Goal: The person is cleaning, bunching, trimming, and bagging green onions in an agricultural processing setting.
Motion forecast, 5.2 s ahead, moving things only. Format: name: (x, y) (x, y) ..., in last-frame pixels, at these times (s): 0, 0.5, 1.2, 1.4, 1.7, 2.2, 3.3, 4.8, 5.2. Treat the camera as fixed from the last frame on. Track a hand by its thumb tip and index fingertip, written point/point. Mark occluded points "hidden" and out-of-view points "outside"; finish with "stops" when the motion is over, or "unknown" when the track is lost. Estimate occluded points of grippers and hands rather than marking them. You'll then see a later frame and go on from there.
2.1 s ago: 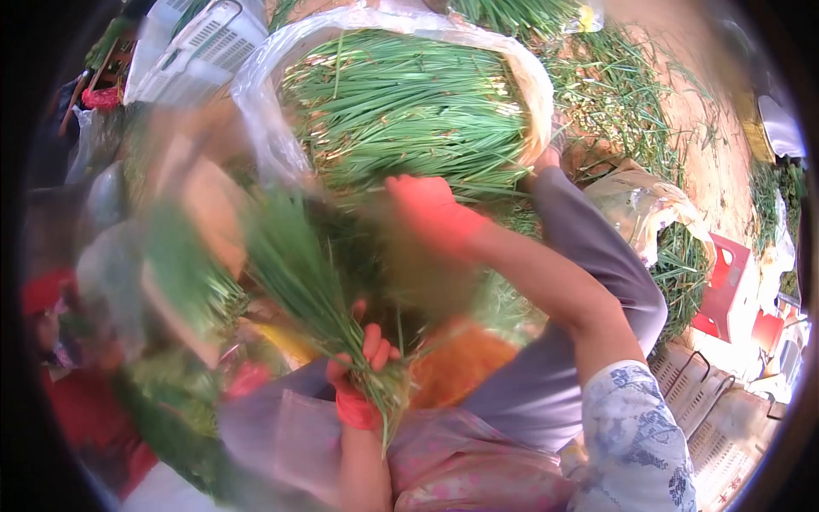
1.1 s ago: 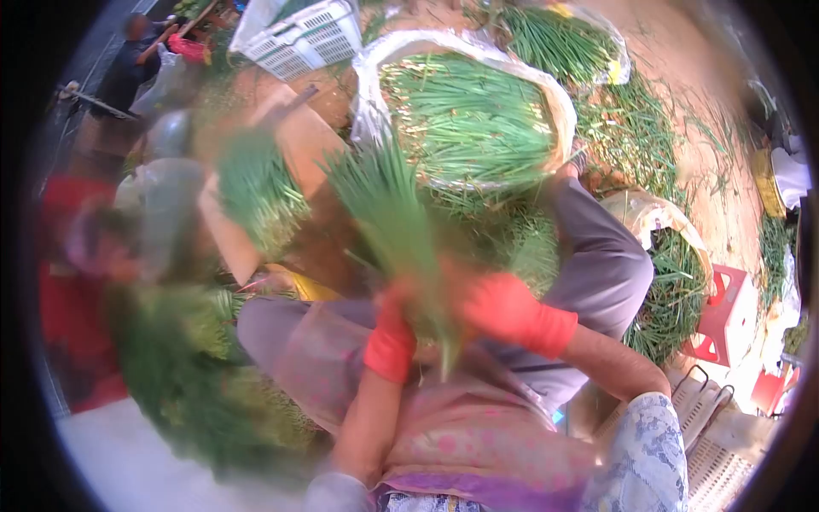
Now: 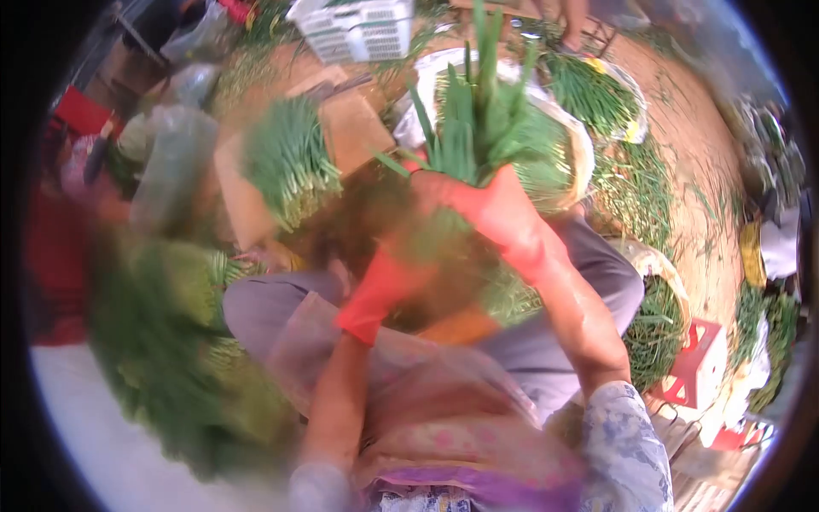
bunch of green onions: (463, 173) (369, 211) (395, 183) (403, 223) (418, 297) (434, 273) (401, 317) (439, 282) (413, 299)
left hand: (441, 265)/(432, 228) (385, 281)/(369, 247) (403, 270)/(414, 259) (389, 251)/(421, 249) (404, 290)/(439, 286) (442, 295)/(481, 274) (397, 399)/(399, 369) (447, 329)/(456, 303) (417, 360)/(425, 337)
right hand: (420, 177)/(414, 167) (372, 207)/(367, 198) (385, 173)/(379, 172) (397, 232)/(390, 202) (394, 334)/(378, 319) (457, 308)/(418, 303) (583, 166)/(563, 174) (487, 263)/(485, 273) (504, 215)/(500, 227)

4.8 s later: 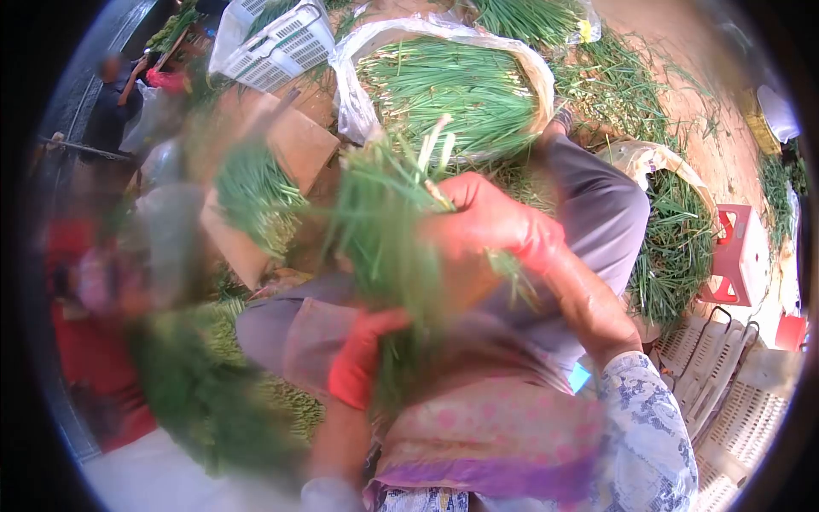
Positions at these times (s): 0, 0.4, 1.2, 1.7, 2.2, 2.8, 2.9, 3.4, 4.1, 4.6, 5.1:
bunch of green onions: (390, 262) (375, 286) (366, 301) (356, 289) (363, 277) (355, 289) (354, 289) (360, 279) (370, 268) (371, 234) (356, 206)
left hand: (409, 306)/(421, 275) (392, 345)/(404, 318) (381, 376)/(380, 332) (384, 359)/(378, 327) (379, 357)/(370, 325) (353, 372)/(351, 337) (349, 371)/(348, 338) (351, 358)/(341, 322) (370, 352)/(360, 311) (344, 310)/(335, 272) (305, 268)/(308, 224)
right hand: (421, 228)/(424, 238) (438, 169)/(440, 182) (397, 192)/(393, 188) (378, 236)/(379, 234) (403, 189)/(404, 184) (403, 201)/(391, 177) (424, 152)/(409, 154) (414, 212)/(416, 187) (426, 257)/(410, 230) (380, 194)/(389, 190) (405, 103)/(421, 97)

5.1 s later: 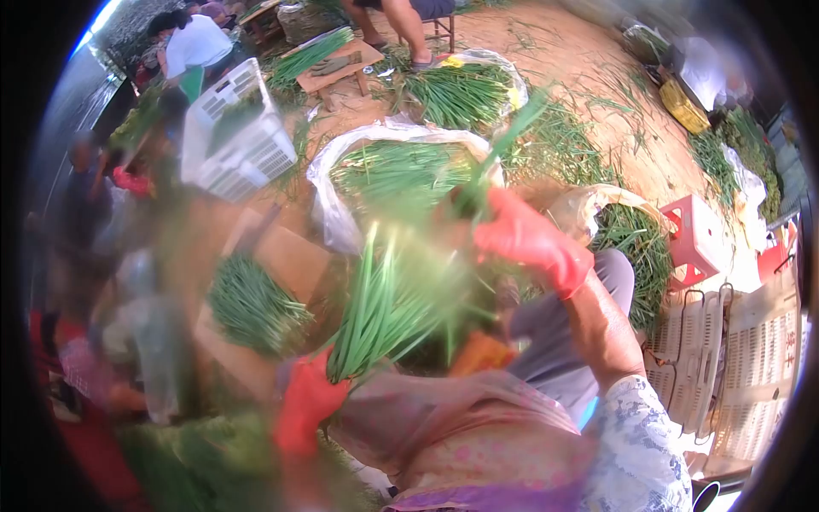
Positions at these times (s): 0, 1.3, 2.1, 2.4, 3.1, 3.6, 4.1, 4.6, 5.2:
bunch of green onions: (381, 314) (379, 292) (354, 289) (360, 291) (361, 290) (375, 312) (366, 300) (365, 311) (350, 316)
left hand: (348, 373)/(342, 335) (331, 348)/(327, 310) (327, 351)/(317, 315) (320, 351)/(314, 313) (325, 350)/(315, 314) (315, 354)/(328, 312) (296, 340)/(311, 299) (297, 332)/(312, 294) (284, 329)/(282, 292)
right hand: (439, 238)/(438, 226) (451, 259)/(452, 245) (451, 244)/(447, 255) (539, 183)/(527, 201) (471, 242)/(459, 256) (473, 259)/(474, 249) (456, 304)/(442, 299) (479, 301)/(474, 265) (487, 317)/(480, 308)

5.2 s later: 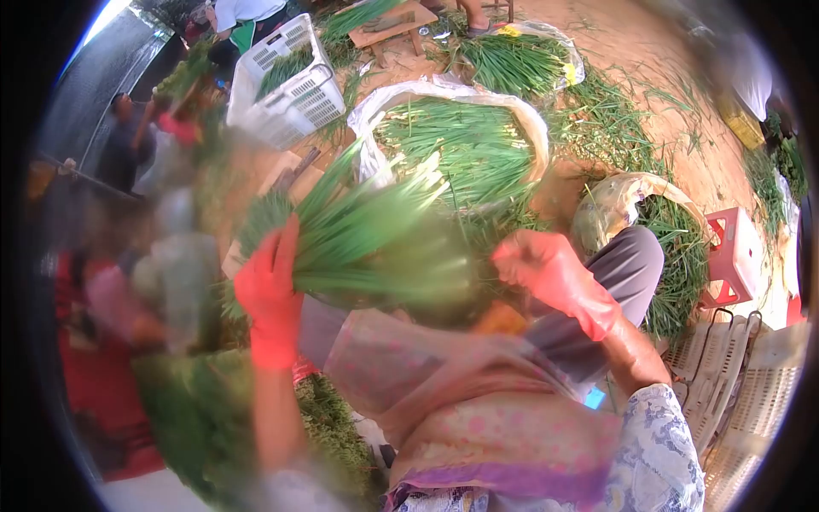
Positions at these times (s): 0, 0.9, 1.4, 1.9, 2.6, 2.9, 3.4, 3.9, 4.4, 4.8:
bunch of green onions: (356, 250) (375, 252) (383, 264) (390, 269) (382, 262) (388, 260) (380, 257) (392, 271) (391, 261) (395, 275)
left hand: (290, 254)/(291, 215) (313, 261)/(318, 226) (315, 267)/(315, 233) (324, 270)/(337, 234) (309, 272)/(320, 230) (317, 269)/(327, 230) (314, 270)/(319, 231) (327, 275)/(347, 238) (324, 278)/(338, 238) (332, 284)/(349, 247)
right hand: (496, 274)/(491, 264) (413, 322)/(390, 297) (558, 184)/(539, 186) (484, 256)/(461, 240) (465, 262)/(462, 254) (495, 223)/(489, 230) (478, 218)/(468, 199) (486, 252)/(474, 248) (512, 227)/(499, 197) (484, 253)/(474, 243)

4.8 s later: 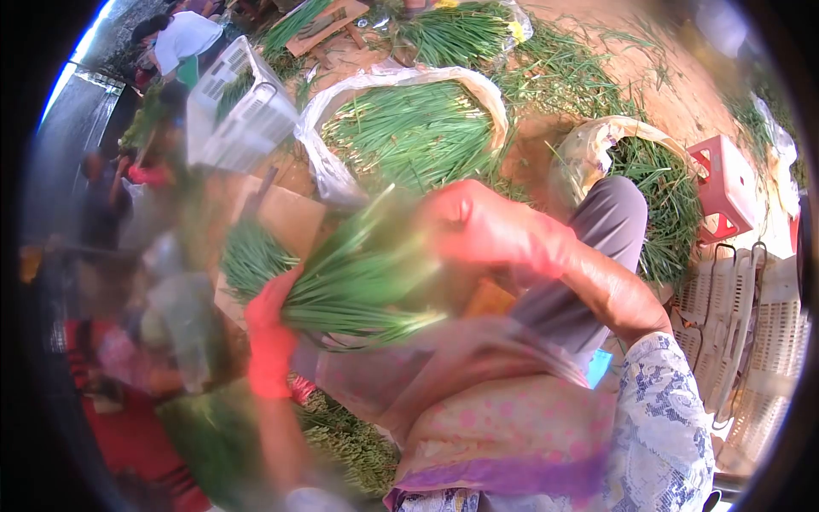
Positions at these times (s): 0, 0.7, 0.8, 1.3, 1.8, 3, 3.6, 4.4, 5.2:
bunch of green onions: (352, 282) (337, 270) (337, 272) (343, 271) (327, 265) (344, 284) (358, 284) (360, 280) (366, 293)
left hand: (295, 303)/(298, 265) (281, 293)/(278, 259) (279, 297)/(277, 263) (285, 292)/(286, 259) (270, 286)/(267, 260) (296, 290)/(292, 257) (319, 283)/(320, 248) (312, 286)/(306, 243) (317, 290)/(324, 245)
right hand: (426, 244)/(415, 235) (417, 233)/(424, 231) (413, 235)/(421, 234) (397, 250)/(388, 243) (495, 244)/(492, 250) (373, 261)/(360, 256) (363, 270)/(361, 262) (477, 177)/(470, 184) (382, 273)/(368, 254)

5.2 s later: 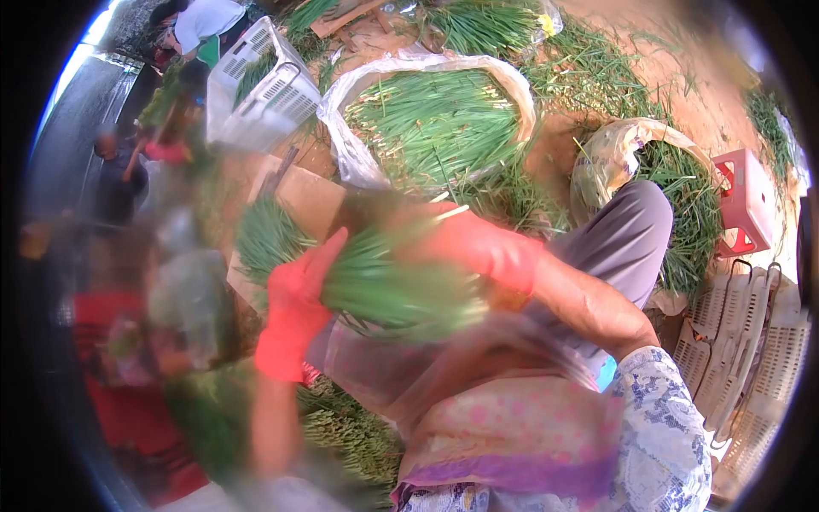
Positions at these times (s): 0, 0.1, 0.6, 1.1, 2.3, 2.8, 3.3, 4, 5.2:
bunch of green onions: (384, 282) (388, 279) (396, 269) (392, 276) (402, 314) (402, 316) (415, 293) (412, 287) (441, 307)
left hand: (333, 276)/(344, 230) (338, 273)/(350, 226) (336, 280)/(357, 228) (337, 303)/(341, 252) (359, 326)/(362, 274) (362, 336)/(357, 286) (401, 366)/(414, 332) (420, 352)/(425, 324) (437, 381)/(440, 336)
right hand: (402, 262)/(389, 242) (403, 260)/(392, 239) (423, 225)/(417, 206) (483, 205)/(472, 195) (455, 207)/(456, 207) (432, 261)/(415, 257) (476, 248)/(463, 246) (459, 254)/(459, 239) (422, 242)/(411, 232)

